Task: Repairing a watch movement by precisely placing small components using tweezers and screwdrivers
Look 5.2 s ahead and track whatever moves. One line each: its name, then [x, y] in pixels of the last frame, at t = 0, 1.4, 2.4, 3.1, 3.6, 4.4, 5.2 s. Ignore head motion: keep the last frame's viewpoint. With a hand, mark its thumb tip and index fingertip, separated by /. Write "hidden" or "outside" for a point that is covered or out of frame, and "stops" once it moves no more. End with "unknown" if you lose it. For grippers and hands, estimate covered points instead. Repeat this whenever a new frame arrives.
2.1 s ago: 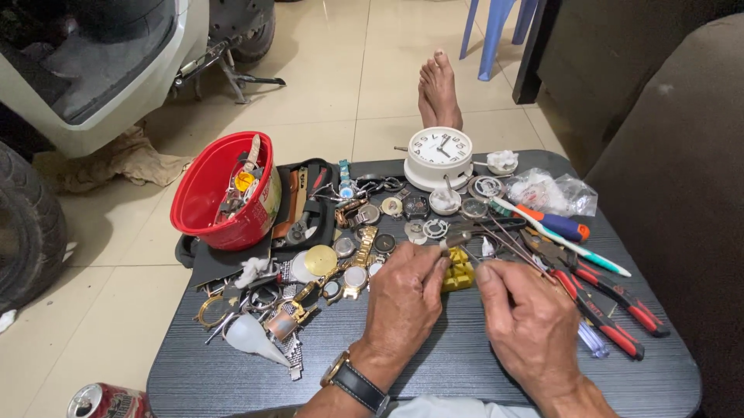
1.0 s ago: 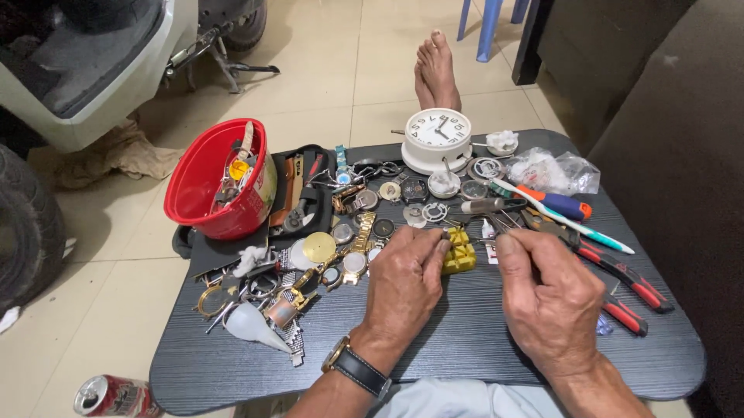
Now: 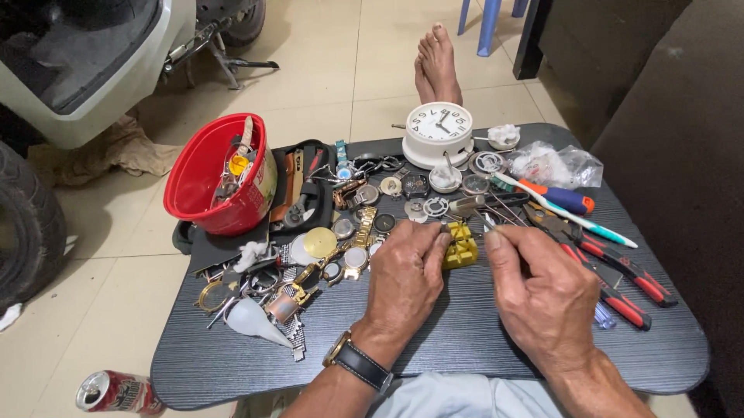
right hand: [496, 237]/[492, 239] [495, 241]/[493, 242] [490, 241]/[486, 243] [503, 237]/[497, 236] [502, 235]/[497, 232] [497, 236]/[491, 233] [498, 224]/[497, 222]

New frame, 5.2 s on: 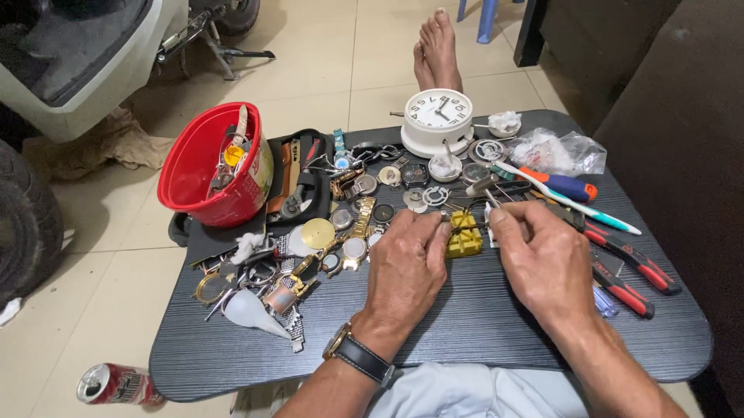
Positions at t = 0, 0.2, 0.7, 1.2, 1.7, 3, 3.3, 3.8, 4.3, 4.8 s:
small watchmaker's hammer: [498, 208] [488, 222] [480, 220] [479, 220] [482, 220] [495, 212] [484, 221] [496, 210] [503, 205] [489, 220]
right hand: [498, 213]/[498, 211] [480, 227]/[488, 214] [486, 222]/[485, 215] [487, 224]/[481, 223] [488, 220]/[480, 222] [504, 217]/[499, 221] [490, 228]/[488, 228] [503, 220]/[498, 228] [512, 217]/[505, 220] [484, 227]/[490, 217]

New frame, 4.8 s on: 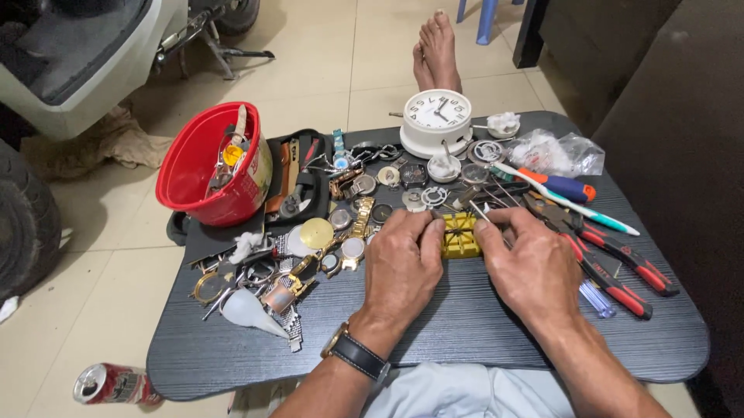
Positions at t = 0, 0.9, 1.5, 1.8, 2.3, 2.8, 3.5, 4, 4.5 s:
small watchmaker's hammer: [487, 221] [482, 221] [489, 219] [507, 212] [504, 210] [492, 213] [479, 220] [483, 223] [496, 211]
right hand: [483, 227]/[488, 218] [482, 225]/[482, 223] [493, 225]/[487, 225] [510, 222]/[506, 220] [510, 218]/[505, 219] [503, 222]/[494, 225] [484, 227]/[482, 229] [489, 234]/[484, 238] [500, 224]/[497, 227]

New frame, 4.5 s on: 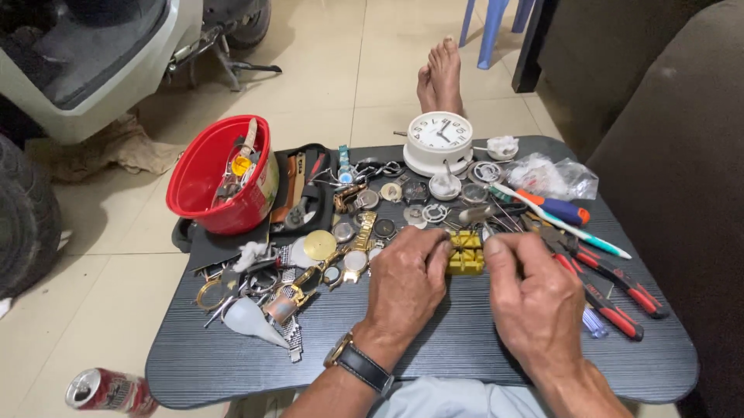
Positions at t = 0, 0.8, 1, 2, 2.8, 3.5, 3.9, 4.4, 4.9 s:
yellow slotted watch band holder block: [465, 253] [453, 259] [453, 259] [453, 259] [453, 259] [453, 259] [453, 259] [449, 257] [439, 252]
small watchmaker's hammer: [492, 233] [500, 243] [498, 245] [487, 253] stops
metal watch band with clasp: [465, 247] [456, 245] [457, 248] [453, 249] [431, 225] hidden hidden hidden hidden
thin steel pin punch: hidden [409, 215] [409, 216] [409, 214] [417, 195] [409, 215] [416, 228] [411, 229] [406, 229]
left hand: [444, 245]/[449, 241] [419, 230]/[421, 225] [419, 228]/[421, 230] [414, 228]/[419, 228] [412, 207]/[413, 201] [394, 223]/[399, 219] [402, 234]/[406, 233] [473, 276]/[429, 235] [453, 255]/[422, 246]
right hand: [495, 246]/[492, 249] [505, 253]/[501, 246] [503, 255]/[498, 249] [494, 261]/[487, 251] stops

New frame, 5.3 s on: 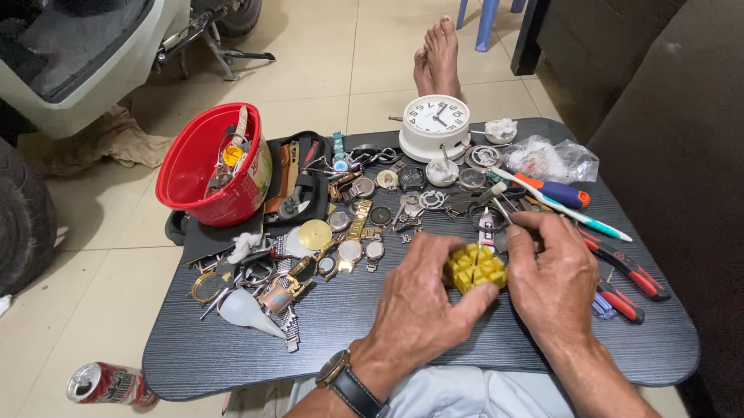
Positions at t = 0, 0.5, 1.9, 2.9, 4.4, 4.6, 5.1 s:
yellow slotted watch band holder block: [475, 268] [447, 216] [462, 257] [480, 261] [533, 138] [521, 150] [522, 154]
small watchmaker's hammer: [508, 218] [512, 218] [507, 226] [506, 226] [583, 121] [559, 130] [565, 125]
left hand: [489, 290]/[465, 246] [453, 228]/[428, 203] [481, 286]/[462, 223] [486, 284]/[464, 224] [468, 252]/[452, 215] [464, 251]/[453, 222] [461, 249]/[455, 226]
right hand: [518, 231]/[513, 223] [521, 229]/[519, 218] [514, 234]/[511, 227] [514, 236]/[509, 229] [538, 128]/[561, 140] [521, 136]/[556, 134] [560, 127]/[561, 134]

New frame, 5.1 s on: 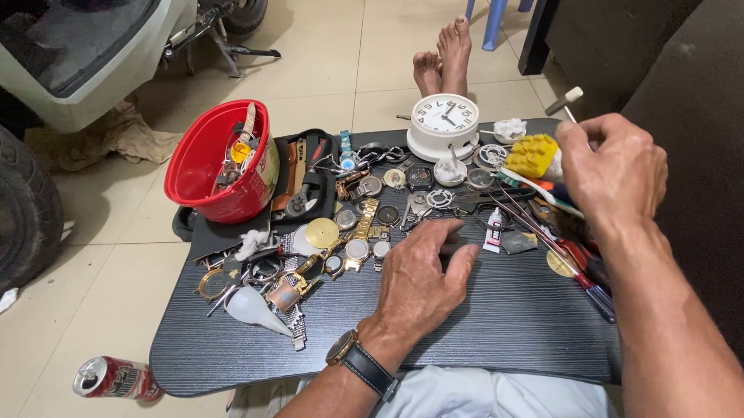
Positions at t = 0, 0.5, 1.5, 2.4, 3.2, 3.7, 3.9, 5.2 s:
small watchmaker's hammer: [578, 127] [545, 200] [561, 222] stops
left hand: [470, 250]/[463, 226] [467, 246]/[463, 227] [439, 220]/[432, 242] [405, 215]/[411, 212] [399, 223]/[391, 216] [404, 216]/[400, 225] [403, 215]/[399, 225] [434, 216]/[435, 232]
right hand: [571, 128]/[571, 135] [539, 198]/[540, 192] [502, 242]/[502, 236] [513, 255]/[517, 235] [533, 244]/[528, 242] [522, 245]/[519, 243] [520, 243]/[518, 240] [458, 249]/[460, 246]

